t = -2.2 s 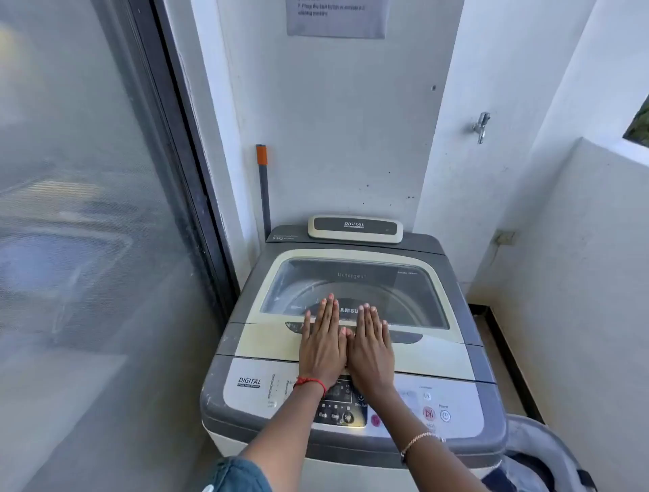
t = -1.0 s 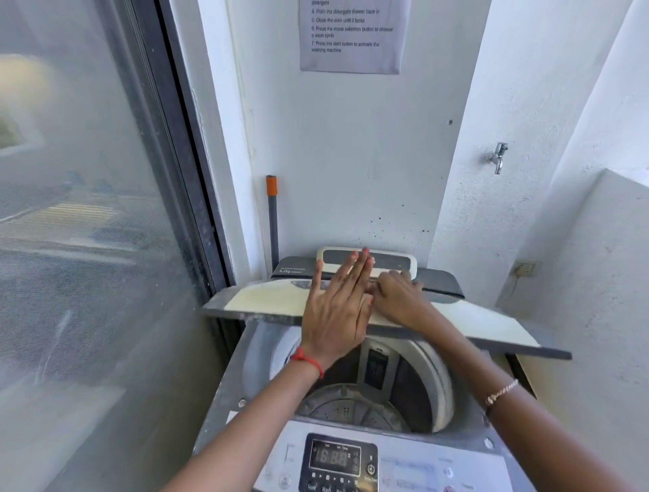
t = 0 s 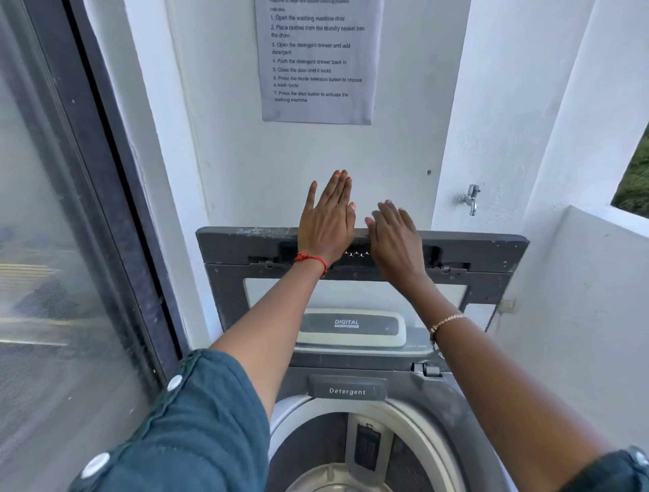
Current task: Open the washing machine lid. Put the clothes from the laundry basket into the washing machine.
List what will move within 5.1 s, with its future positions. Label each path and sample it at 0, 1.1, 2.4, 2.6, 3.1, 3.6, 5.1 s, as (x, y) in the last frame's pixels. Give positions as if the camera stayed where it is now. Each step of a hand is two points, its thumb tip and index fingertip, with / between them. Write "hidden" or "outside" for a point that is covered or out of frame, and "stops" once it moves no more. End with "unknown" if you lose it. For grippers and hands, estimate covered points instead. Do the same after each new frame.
left hand: (348, 202)/(344, 174) (342, 239)/(339, 206) outside outside outside outside outside
right hand: (374, 219)/(376, 218) (393, 246)/(382, 208) outside outside outside outside outside

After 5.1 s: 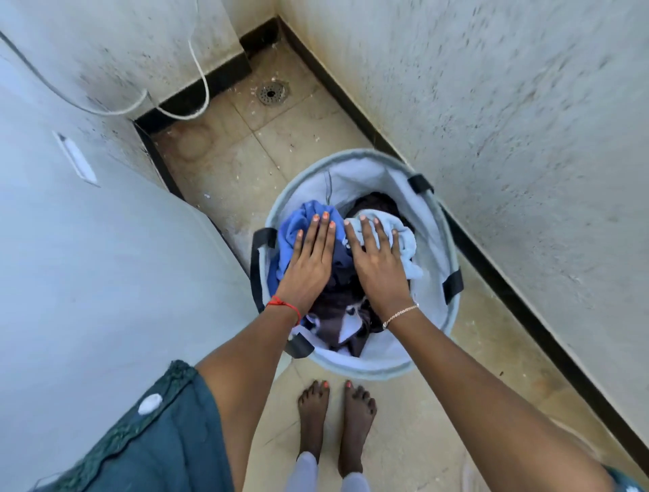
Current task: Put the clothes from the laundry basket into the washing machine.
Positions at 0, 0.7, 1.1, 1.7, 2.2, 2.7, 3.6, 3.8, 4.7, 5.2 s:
dark brown satin garment: (343, 320) (343, 320) (343, 320) (343, 320) (343, 320) (343, 320) (343, 320) (343, 320) (357, 261) (359, 265)

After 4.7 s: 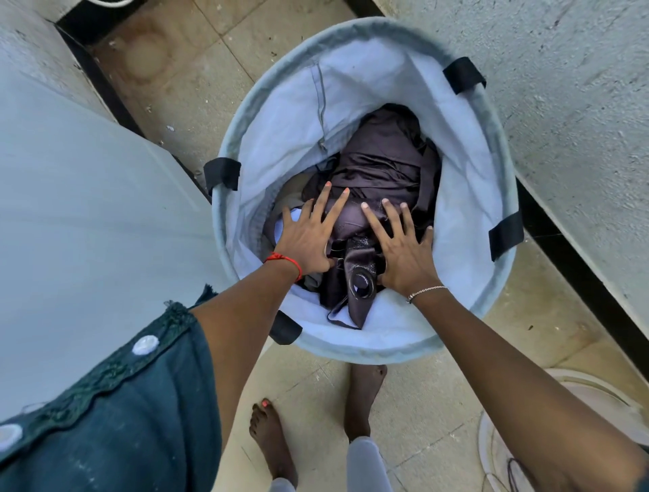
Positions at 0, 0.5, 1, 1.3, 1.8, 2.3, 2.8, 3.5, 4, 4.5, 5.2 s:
dark brown satin garment: (370, 198) (372, 203) (370, 205) (371, 205) (372, 211) (368, 203) (372, 202) (374, 195) hidden hidden hidden
left hand: (337, 259)/(344, 189) (360, 239)/(359, 179) (349, 236)/(360, 192) (348, 225)/(359, 196) (334, 218)/(355, 180) (347, 232)/(367, 163) (348, 237)/(379, 180) (333, 204)/(382, 161) unknown
right hand: (373, 272)/(368, 203) (386, 245)/(376, 186) (407, 234)/(375, 197) (399, 230)/(379, 197) (398, 231)/(379, 182) (378, 229)/(395, 153) (406, 219)/(388, 173) (412, 207)/(399, 158) unknown

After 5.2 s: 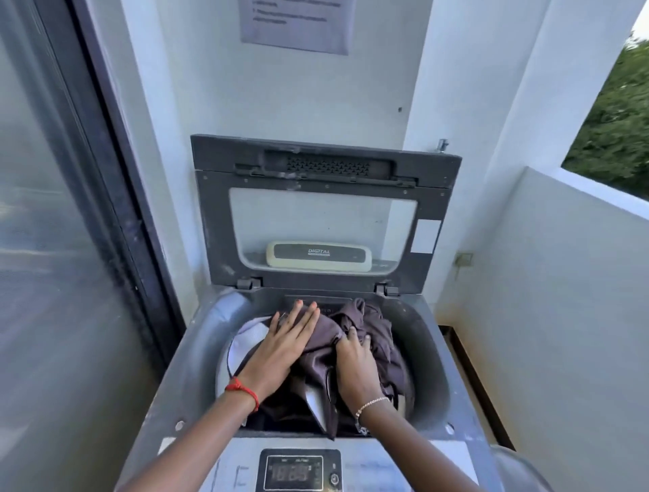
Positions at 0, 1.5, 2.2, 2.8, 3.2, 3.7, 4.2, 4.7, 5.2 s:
dark brown satin garment: (322, 365) hidden hidden hidden hidden (371, 411) hidden hidden hidden
beige garment: outside outside outside outside outside (556, 426) (467, 303) (343, 355) (293, 407)
left hand: (276, 346)/(316, 303) outside/(523, 484) outside outside outside (557, 435)/(609, 419) (460, 325)/(541, 286) (324, 374)/(347, 314) (483, 381)/(493, 302)
right hand: (347, 351)/(337, 327) outside outside outside outside (587, 458)/(611, 420) (495, 340)/(527, 286) (369, 365)/(357, 326) (484, 352)/(511, 319)

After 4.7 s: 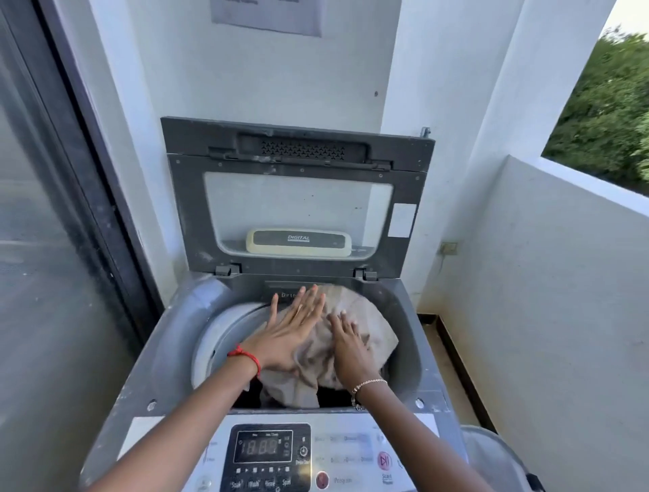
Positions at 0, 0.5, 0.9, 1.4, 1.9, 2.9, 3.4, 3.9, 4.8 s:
beige garment: (324, 340) (281, 391) stops
navy blue satin cloth: outside outside outside outside outside outside outside (530, 454) (323, 293)
left hand: (298, 354)/(319, 294) (452, 356)/(461, 280) (522, 445)/(531, 390) outside/(467, 486) outside outside outside/(476, 481) (492, 407)/(528, 380) (271, 256)/(297, 194)
right hand: (342, 345)/(332, 307) (454, 329)/(480, 297) (544, 452)/(567, 422) outside outside outside outside (559, 460)/(543, 418) (360, 260)/(327, 214)

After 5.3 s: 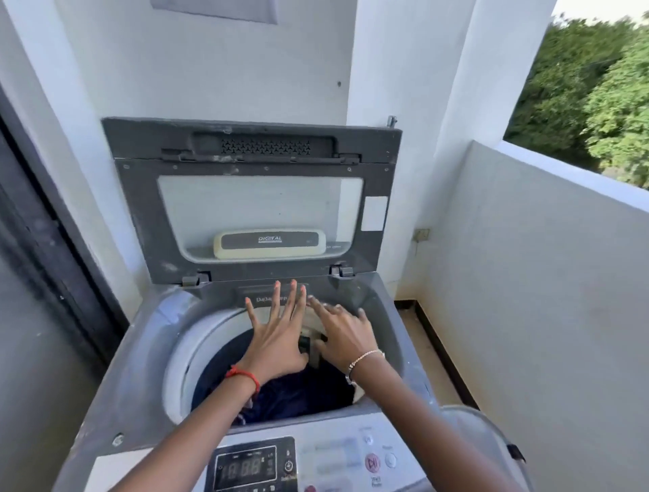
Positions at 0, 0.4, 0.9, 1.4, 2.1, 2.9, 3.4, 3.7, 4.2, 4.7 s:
grey cloth: outside outside outside outside outside outside (533, 434) (564, 388) (417, 203) (274, 335)
left hand: (307, 350)/(300, 283) (478, 353)/(479, 287) (467, 478)/(475, 440) outside/(435, 468) outside/(424, 477) (442, 484)/(444, 476) (508, 422)/(510, 407) (515, 344)/(526, 319) (352, 134)/(381, 51) (214, 330)/(242, 287)
right hand: (315, 335)/(311, 290) (485, 347)/(508, 324) (492, 481)/(516, 464) outside/(452, 488) outside/(436, 491) outside/(464, 478) (566, 463)/(552, 427) (605, 405)/(588, 356) (488, 179)/(470, 109) (310, 331)/(289, 294)

